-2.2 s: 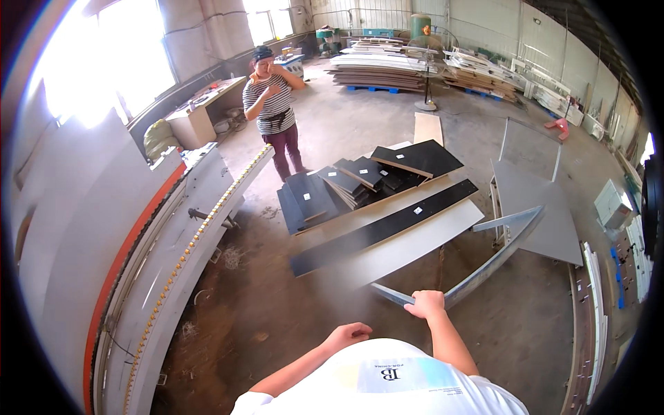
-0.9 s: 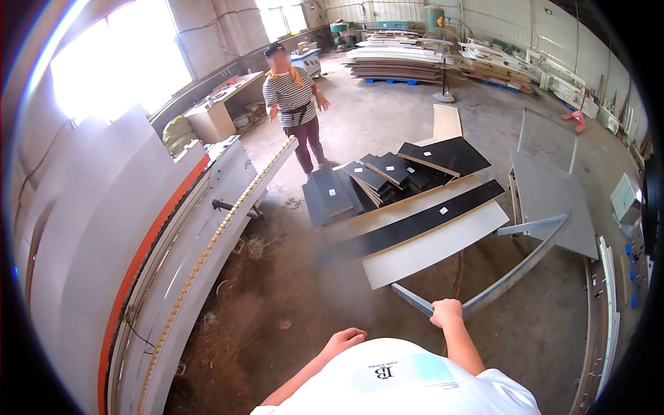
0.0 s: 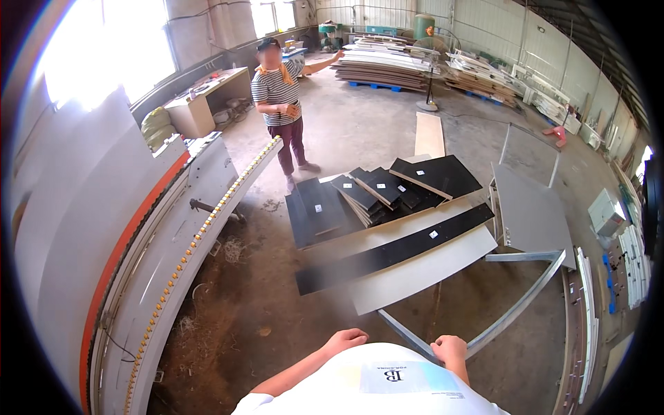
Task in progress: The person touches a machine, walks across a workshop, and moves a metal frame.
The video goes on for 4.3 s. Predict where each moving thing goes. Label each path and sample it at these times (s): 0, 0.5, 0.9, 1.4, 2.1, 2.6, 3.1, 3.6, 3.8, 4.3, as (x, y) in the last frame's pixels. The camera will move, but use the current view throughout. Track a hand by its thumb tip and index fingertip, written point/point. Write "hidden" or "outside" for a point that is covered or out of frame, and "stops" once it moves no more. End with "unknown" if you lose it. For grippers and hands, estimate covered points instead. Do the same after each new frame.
metal-framed cart loaded with panels: (413, 247) (414, 249) (412, 249) (426, 260) (441, 282) (435, 306) (432, 353) (429, 378) (432, 389) (435, 406)
right hand: (434, 344)/(438, 344) (454, 329)/(448, 341) (443, 334)/(445, 339) (426, 367)/(436, 363) (423, 355)/(428, 353) (400, 392)/(405, 392) outside outside outside outside

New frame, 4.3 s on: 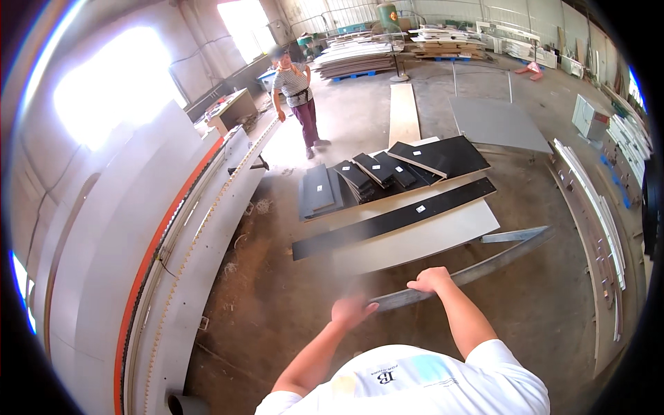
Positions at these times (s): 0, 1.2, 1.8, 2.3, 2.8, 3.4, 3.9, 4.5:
metal-framed cart loaded with panels: (400, 220) (389, 261) (394, 266) stops
left hand: (376, 306)/(365, 307) (363, 366)/(349, 372) (377, 356)/(373, 353) (382, 362)/(380, 359) stops
right hand: (411, 284)/(422, 285) (463, 327)/(468, 327) (459, 340)/(464, 339) (454, 346)/(462, 343) stops

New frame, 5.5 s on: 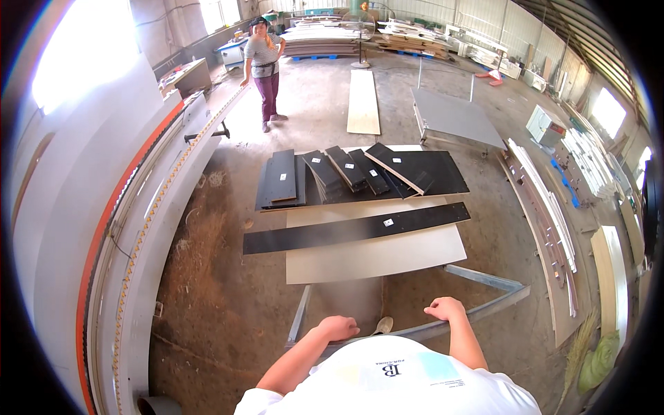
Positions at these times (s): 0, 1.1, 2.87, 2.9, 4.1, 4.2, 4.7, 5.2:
right hand: (427, 310)/(433, 309) (428, 310)/(434, 309) (435, 307)/(435, 307) (435, 307)/(435, 307) (432, 306)/(436, 306) (431, 307)/(436, 308) (435, 303)/(437, 302) (435, 292)/(436, 294)

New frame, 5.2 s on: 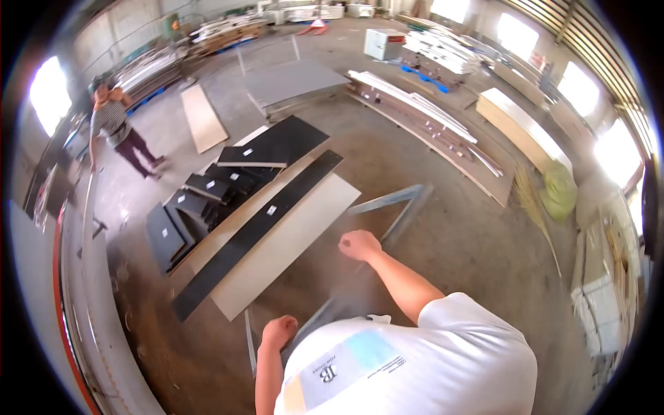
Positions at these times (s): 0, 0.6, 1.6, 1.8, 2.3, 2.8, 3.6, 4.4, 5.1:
left hand: (295, 323)/(296, 323) (280, 325)/(275, 331) (267, 340)/(264, 344) (268, 345)/(264, 347) (267, 345)/(264, 349) (270, 344)/(265, 347) (270, 348)/(262, 344) (300, 312)/(298, 306) (315, 321)/(309, 314)
right hand: (341, 245)/(345, 245) (339, 251)/(343, 251) (373, 222)/(378, 222) (371, 226)/(377, 227) (372, 225)/(377, 226) (376, 234)/(380, 230) (376, 233)/(380, 233) (379, 232)/(383, 234) (385, 244)/(390, 243)

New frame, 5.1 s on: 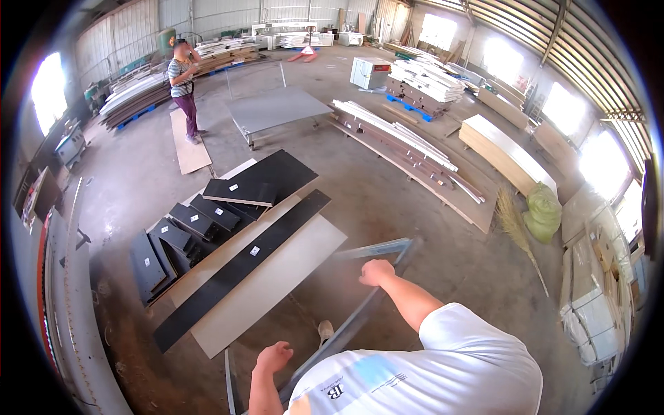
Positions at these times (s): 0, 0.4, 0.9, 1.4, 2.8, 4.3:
left hand: (292, 351)/(287, 344) (299, 352)/(295, 345) (260, 313)/(241, 299) (288, 331)/(284, 322) (292, 332)/(285, 321) (298, 351)/(294, 349)

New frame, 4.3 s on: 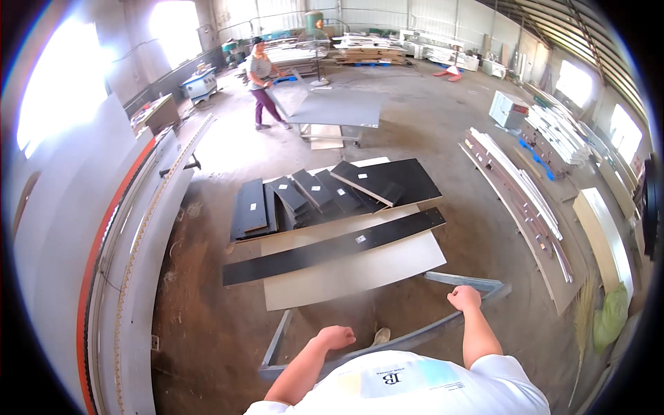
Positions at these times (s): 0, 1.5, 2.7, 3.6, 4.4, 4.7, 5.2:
left hand: (354, 339)/(351, 336) (356, 335)/(355, 330) (335, 344)/(331, 340) (282, 279)/(286, 268) (290, 265)/(268, 246) (264, 255)/(223, 235) (284, 269)/(256, 252)

